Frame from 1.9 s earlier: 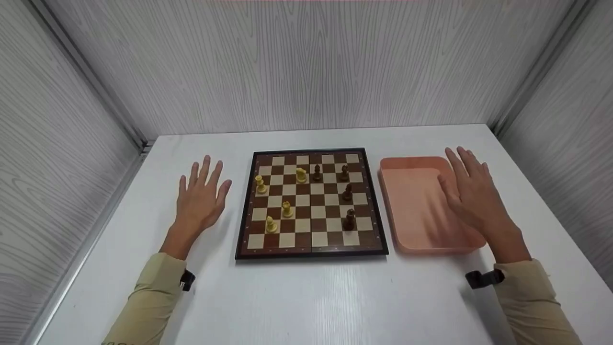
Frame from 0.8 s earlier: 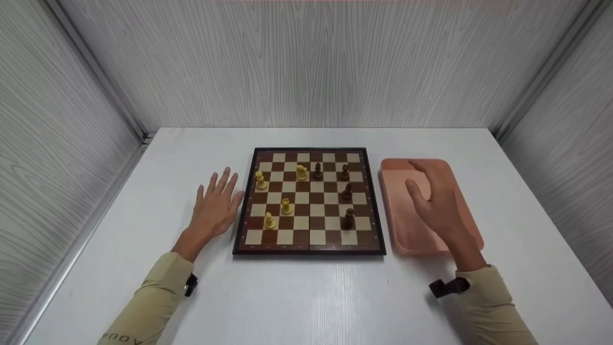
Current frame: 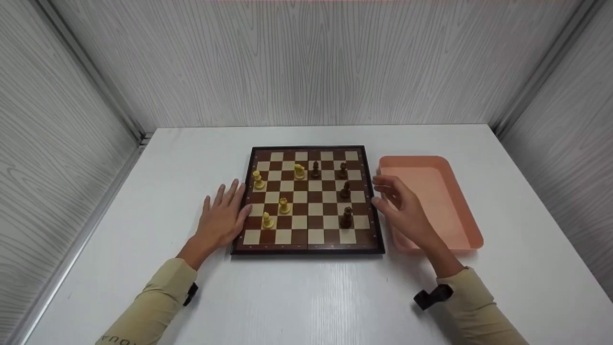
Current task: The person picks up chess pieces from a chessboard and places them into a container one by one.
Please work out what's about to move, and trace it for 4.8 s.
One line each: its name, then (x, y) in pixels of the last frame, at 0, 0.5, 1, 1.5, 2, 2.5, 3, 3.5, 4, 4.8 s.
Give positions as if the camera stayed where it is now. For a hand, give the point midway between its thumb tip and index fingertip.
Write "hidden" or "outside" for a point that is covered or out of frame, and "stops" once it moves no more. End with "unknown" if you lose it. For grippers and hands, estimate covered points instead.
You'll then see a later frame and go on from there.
dark brown chess king: (346, 218) (346, 218) (346, 218) (346, 218) (345, 219) (345, 219) (345, 218) (345, 217) (356, 208) (378, 193)
right hand: (369, 184) (357, 197) (347, 204) (340, 208) (340, 208) (340, 208) (340, 208) (340, 208) (350, 196) (374, 180)

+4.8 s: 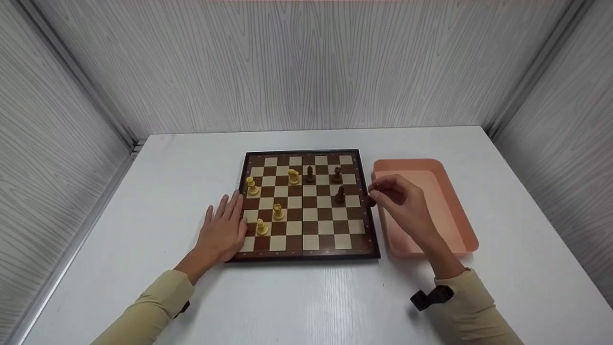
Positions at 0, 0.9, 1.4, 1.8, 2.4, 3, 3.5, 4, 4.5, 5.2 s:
dark brown chess king: (372, 198) (403, 184) (415, 182) (390, 201) stops
right hand: (368, 185) (399, 171) (411, 168) (420, 167) (411, 170) (381, 169) (366, 165) (354, 163) (347, 168) (338, 179)

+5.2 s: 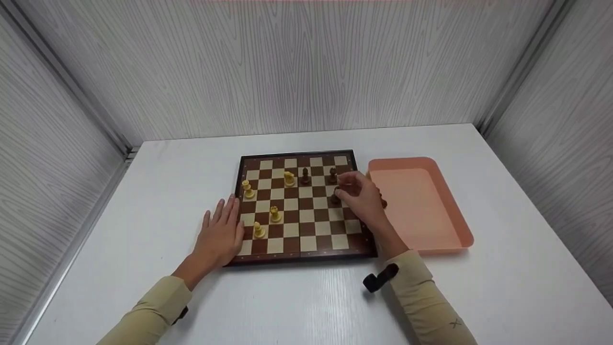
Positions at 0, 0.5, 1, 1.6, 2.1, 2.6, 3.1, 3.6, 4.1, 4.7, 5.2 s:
dark brown chess bishop: (336, 196) (337, 197) (337, 196) (337, 196) (336, 196) (336, 191) (344, 185) (360, 179) (367, 176) (382, 172) (395, 171)
right hand: (333, 180) (332, 185) (332, 184) (332, 185) (332, 184) (333, 180) (340, 174) (355, 168) (365, 165) (379, 163) (393, 161)

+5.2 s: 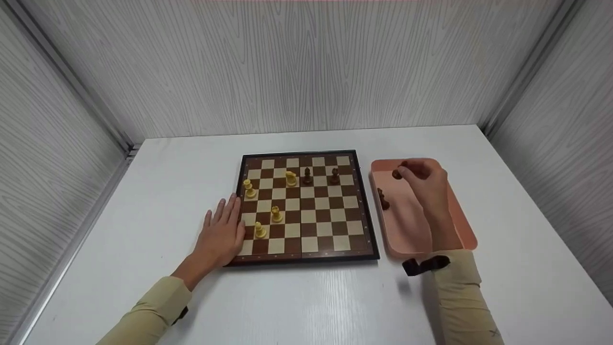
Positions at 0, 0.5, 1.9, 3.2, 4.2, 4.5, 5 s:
dark brown chess bishop: (398, 172) (408, 173) (421, 246) stops
right hand: (396, 162) (406, 162) (395, 163) (345, 167) (332, 167) stops

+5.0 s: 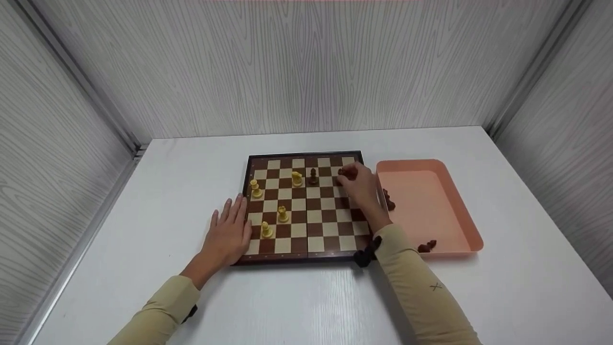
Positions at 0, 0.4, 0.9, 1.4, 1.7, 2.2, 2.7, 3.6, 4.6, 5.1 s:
dark brown chess knight: (341, 176) (340, 177) (340, 176) (343, 176) (348, 176) (358, 174) (371, 173) (393, 172) (407, 180) (425, 175)
right hand: (336, 168) (336, 168) (336, 166) (339, 167) (343, 166) (355, 165) (369, 165) (391, 163) (410, 163) (409, 161)

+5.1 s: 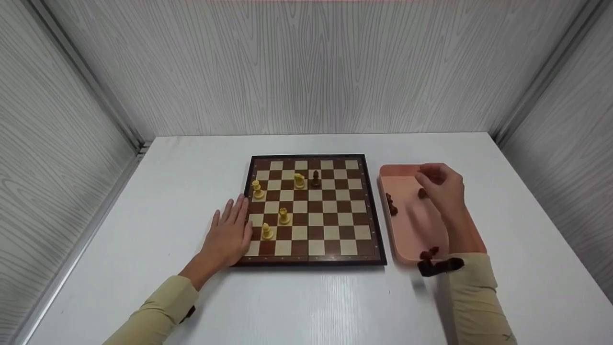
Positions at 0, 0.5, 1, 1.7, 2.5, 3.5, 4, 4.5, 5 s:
right hand: (413, 166) (402, 169) (383, 168) (356, 170) (331, 171) (312, 170) stops

